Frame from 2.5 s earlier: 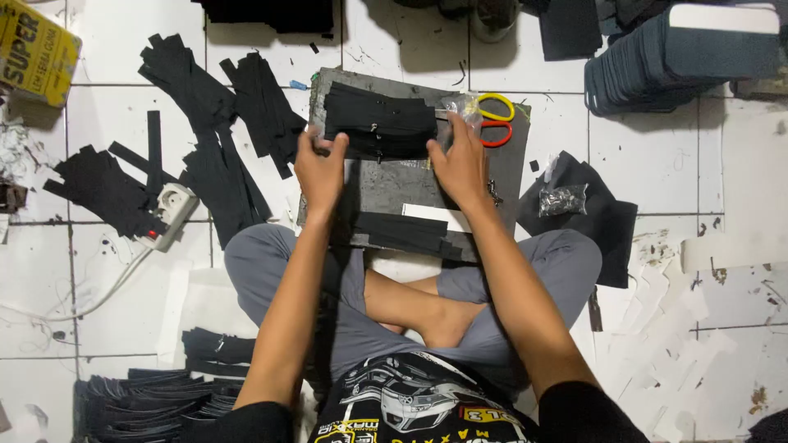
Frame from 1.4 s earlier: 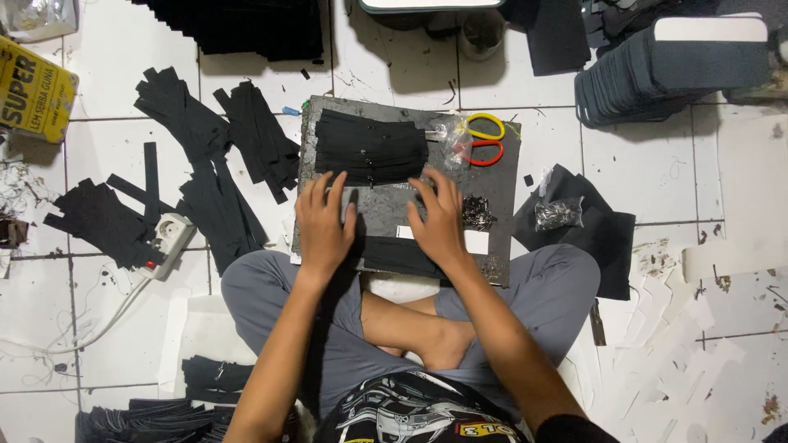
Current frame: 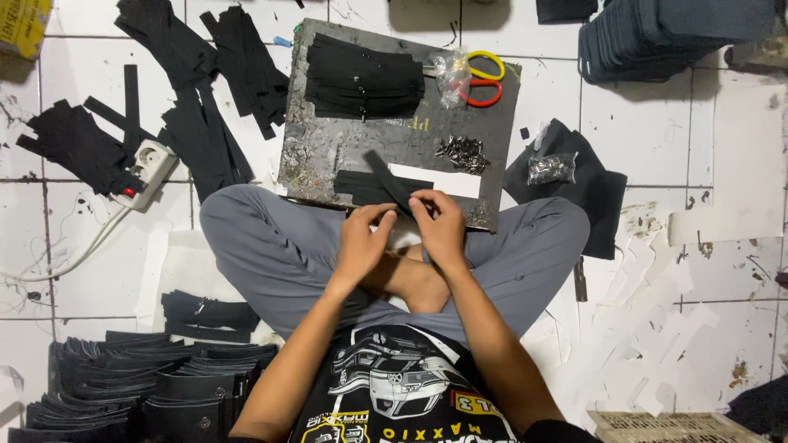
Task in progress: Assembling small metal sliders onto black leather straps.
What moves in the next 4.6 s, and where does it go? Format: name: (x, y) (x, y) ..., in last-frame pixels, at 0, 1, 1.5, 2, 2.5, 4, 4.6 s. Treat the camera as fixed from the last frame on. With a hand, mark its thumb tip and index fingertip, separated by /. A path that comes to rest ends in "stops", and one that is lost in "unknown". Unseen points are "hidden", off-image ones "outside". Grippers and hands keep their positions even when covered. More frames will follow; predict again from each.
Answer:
black strap (zipper strip): (392, 185) (404, 226) (425, 231) (429, 239) (429, 236) (394, 229) (382, 228)
left hand: (392, 215)/(395, 209) (408, 217)/(407, 201) (420, 230)/(424, 225) (425, 237)/(425, 241) (424, 233)/(427, 230) (391, 228)/(392, 223) (382, 227)/(382, 221)
right hand: (412, 203)/(411, 197) (423, 247)/(425, 229) (428, 230)/(426, 227) (433, 239)/(431, 235) (436, 231)/(435, 229) (452, 179)/(450, 174) (444, 157)/(446, 156)

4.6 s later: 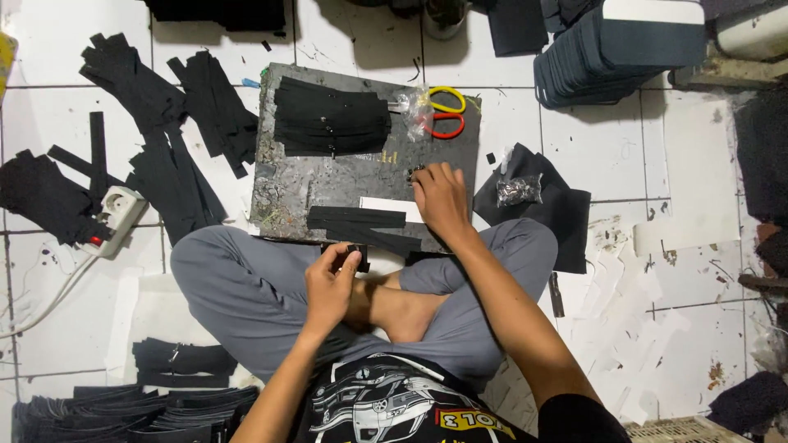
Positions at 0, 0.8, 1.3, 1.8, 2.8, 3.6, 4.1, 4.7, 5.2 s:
black strap (zipper strip): (358, 256) (360, 252) (370, 250) (385, 254) (390, 263) (390, 269) stops
small metal slider: hidden (412, 237) (409, 248) (410, 249) (408, 254) (408, 261) stops
left hand: (358, 255)/(357, 249) (362, 251)/(361, 246) (368, 249)/(370, 243) (382, 257)/(383, 254) (393, 263)/(393, 260) (402, 267)/(400, 264) stops
right hand: (414, 183)/(416, 181) (420, 235)/(417, 226) (417, 247)/(414, 235) (419, 250)/(415, 239) (414, 255)/(418, 246) (408, 264)/(415, 254) stops

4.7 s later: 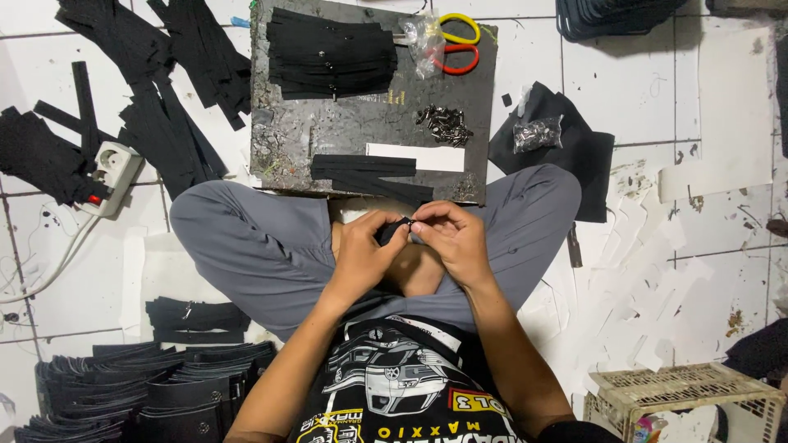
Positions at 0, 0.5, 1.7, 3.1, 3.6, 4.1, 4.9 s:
black strap (zipper strip): (392, 230) (391, 230) (403, 223) (407, 224) (403, 219) stops
right hand: (410, 229)/(416, 218) (416, 226)/(417, 213) (415, 222)/(415, 216) (417, 218)/(413, 209) (413, 217)/(412, 212) (418, 217)/(417, 216) (409, 211)/(413, 201)

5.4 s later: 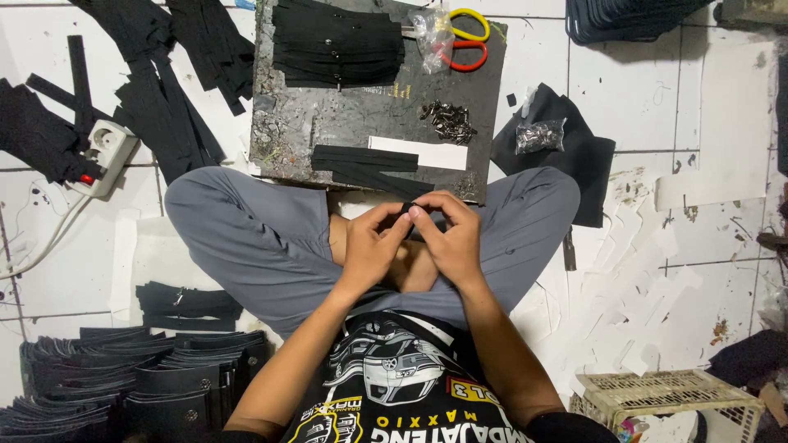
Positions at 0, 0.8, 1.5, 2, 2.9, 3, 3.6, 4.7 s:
right hand: (412, 209)/(414, 205) (413, 212)/(412, 211) (413, 211)/(410, 213) (413, 209)/(412, 203) (408, 222)/(414, 216) (413, 227)/(415, 223) (413, 208)/(412, 206) (410, 211)/(410, 207)

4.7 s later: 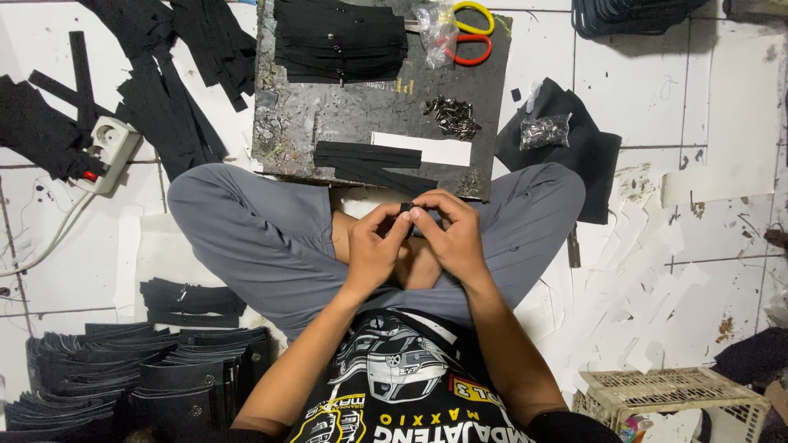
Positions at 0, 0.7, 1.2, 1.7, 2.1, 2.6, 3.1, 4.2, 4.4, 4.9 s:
black strap (zipper strip): (406, 210) (407, 211) (409, 211) (413, 210) (405, 225) (391, 213) (379, 207) (379, 167) (361, 64) (359, 61)
small metal slider: hidden hidden hidden hidden hidden (390, 213) (384, 211) (378, 166) (362, 63) hidden
left hand: (408, 217)/(414, 215) (406, 215)/(410, 212) (409, 217)/(412, 214) (405, 217)/(409, 213) (393, 210)/(395, 207) (381, 207)/(380, 205) (347, 195)/(347, 189) (337, 164)/(329, 170) (326, 64)/(297, 46) (327, 162)/(328, 145)
right hand: (411, 212)/(412, 208) (408, 212)/(410, 205) (409, 212)/(409, 209) (413, 210)/(414, 209) (403, 227)/(402, 222) (403, 226)/(397, 205) (400, 222)/(391, 210) (445, 162)/(448, 143) (428, 61)/(445, 40) (428, 173)/(427, 161)

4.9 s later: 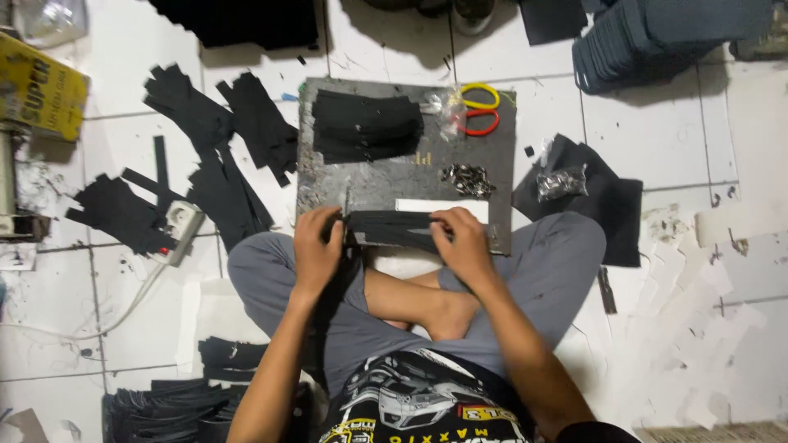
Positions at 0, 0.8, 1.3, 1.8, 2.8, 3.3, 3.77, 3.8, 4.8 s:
black strap (zipper strip): hidden (391, 204) (398, 261) (394, 270) (413, 260) (421, 277) (409, 277) (408, 277) (410, 265)
left hand: (341, 224)/(342, 209) (395, 257)/(384, 223) (380, 240)/(384, 239) (398, 263)/(400, 271) (384, 289)/(383, 277) (414, 281)/(413, 277) (403, 278)/(404, 282) (403, 279)/(404, 283) (412, 272)/(413, 268)
right hand: (433, 228)/(431, 217) (420, 212)/(417, 204) (404, 289)/(405, 273) (411, 257)/(408, 246) (431, 252)/(443, 223) (415, 285)/(414, 244) (412, 282)/(413, 277) (412, 283)/(413, 277) (415, 269)/(416, 263)

